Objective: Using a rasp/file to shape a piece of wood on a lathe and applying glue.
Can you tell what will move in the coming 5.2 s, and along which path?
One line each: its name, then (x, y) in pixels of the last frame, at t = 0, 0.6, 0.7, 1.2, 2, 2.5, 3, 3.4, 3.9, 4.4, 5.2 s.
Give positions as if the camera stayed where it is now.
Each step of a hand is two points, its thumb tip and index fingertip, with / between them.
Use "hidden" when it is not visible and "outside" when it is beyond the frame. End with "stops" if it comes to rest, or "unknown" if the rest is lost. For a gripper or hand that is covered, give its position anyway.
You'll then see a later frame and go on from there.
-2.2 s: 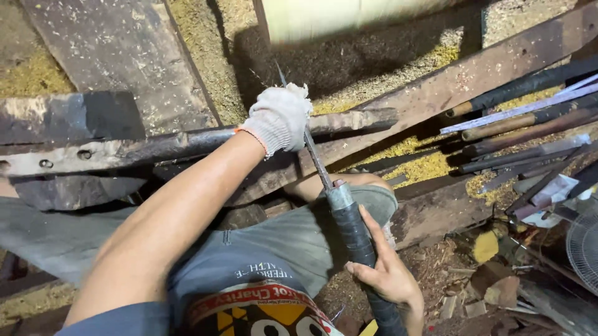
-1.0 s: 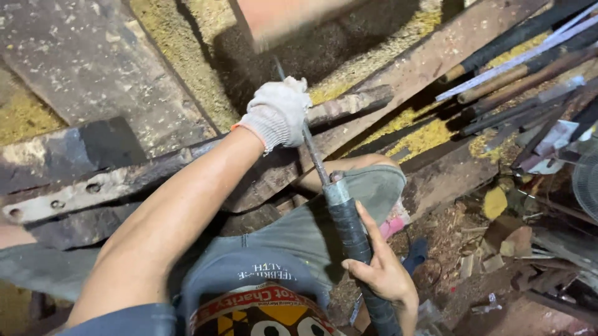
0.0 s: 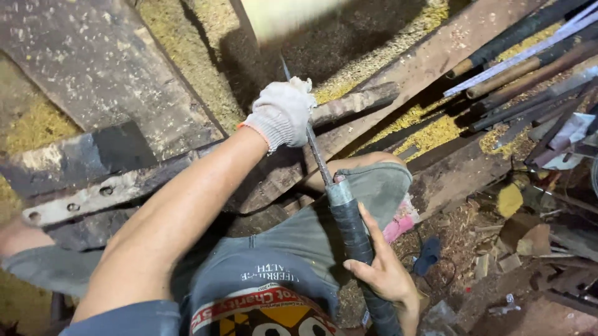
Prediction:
long turning chisel with black wrapped handle: (339, 194) (350, 188) (346, 190) (354, 181) (353, 181) (351, 183) (338, 190) (334, 192) (342, 186) (347, 182) (354, 177)
left hand: (296, 132)/(296, 112) (300, 125)/(298, 110) (300, 126)/(299, 110) (297, 127)/(294, 108) (297, 125)/(291, 104) (302, 124)/(300, 106) (300, 127)/(297, 102) (299, 125)/(298, 100) (300, 125)/(301, 106) (300, 123)/(297, 104) (299, 120)/(295, 105)
right hand: (346, 266)/(358, 207) (362, 259)/(368, 200) (365, 258)/(370, 198) (377, 247)/(379, 190) (374, 246)/(376, 187) (361, 254)/(370, 197) (343, 262)/(357, 205) (339, 262)/(356, 206) (348, 258)/(362, 200) (360, 253)/(366, 198) (374, 244)/(375, 188)

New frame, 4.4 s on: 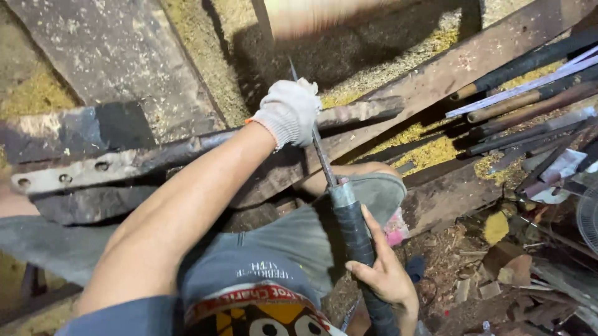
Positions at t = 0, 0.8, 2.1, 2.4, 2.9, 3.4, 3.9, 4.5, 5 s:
long turning chisel with black wrapped handle: (343, 195) (350, 190) (343, 190) (341, 193) (329, 198) (323, 202) (330, 199) (333, 197) (344, 191)
right hand: (350, 268)/(360, 212) (365, 260)/(370, 203) (360, 260)/(367, 202) (349, 265)/(362, 208) (329, 268)/(350, 213) (321, 271)/(343, 216) (330, 270)/(349, 215) (344, 265)/(357, 209) (356, 260)/(365, 203)

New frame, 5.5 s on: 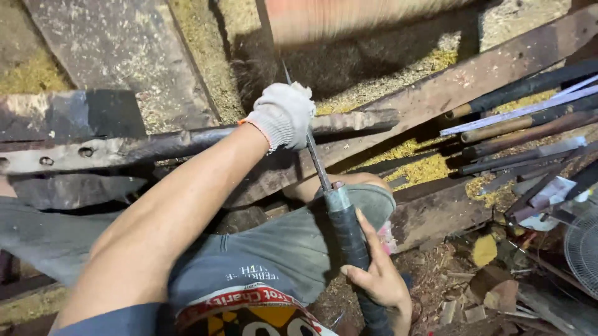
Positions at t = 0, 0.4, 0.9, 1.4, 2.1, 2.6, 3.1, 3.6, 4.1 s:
long turning chisel with black wrapped handle: (337, 199) (337, 199) (338, 198) (335, 202) (324, 207) (329, 204) (337, 199) (344, 193) (350, 195)
left hand: (294, 137)/(292, 120) (295, 136)/(292, 120) (294, 134)/(289, 115) (295, 140)/(294, 118) (298, 136)/(301, 109) (298, 134)/(301, 110) (298, 134)/(297, 113) (299, 132)/(297, 112) (300, 135)/(306, 115)
right hand: (346, 272)/(356, 216) (349, 268)/(360, 211) (350, 267)/(358, 210) (341, 275)/(356, 218) (315, 280)/(340, 225) (332, 277)/(349, 220) (344, 268)/(357, 213) (355, 263)/(364, 206) (361, 261)/(372, 206)

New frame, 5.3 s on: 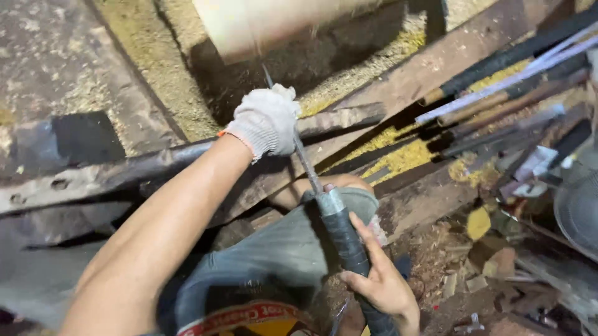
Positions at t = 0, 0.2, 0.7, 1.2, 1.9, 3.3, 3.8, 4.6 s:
long turning chisel with black wrapped handle: (330, 203) (339, 194) (345, 191) (349, 186) (334, 196) (329, 199) (342, 192) (353, 183)
right hand: (347, 274)/(357, 214) (351, 270)/(360, 210) (367, 265)/(367, 204) (376, 253)/(372, 196) (350, 270)/(357, 210) (347, 274)/(355, 214) (364, 264)/(368, 207) (381, 249)/(375, 188)

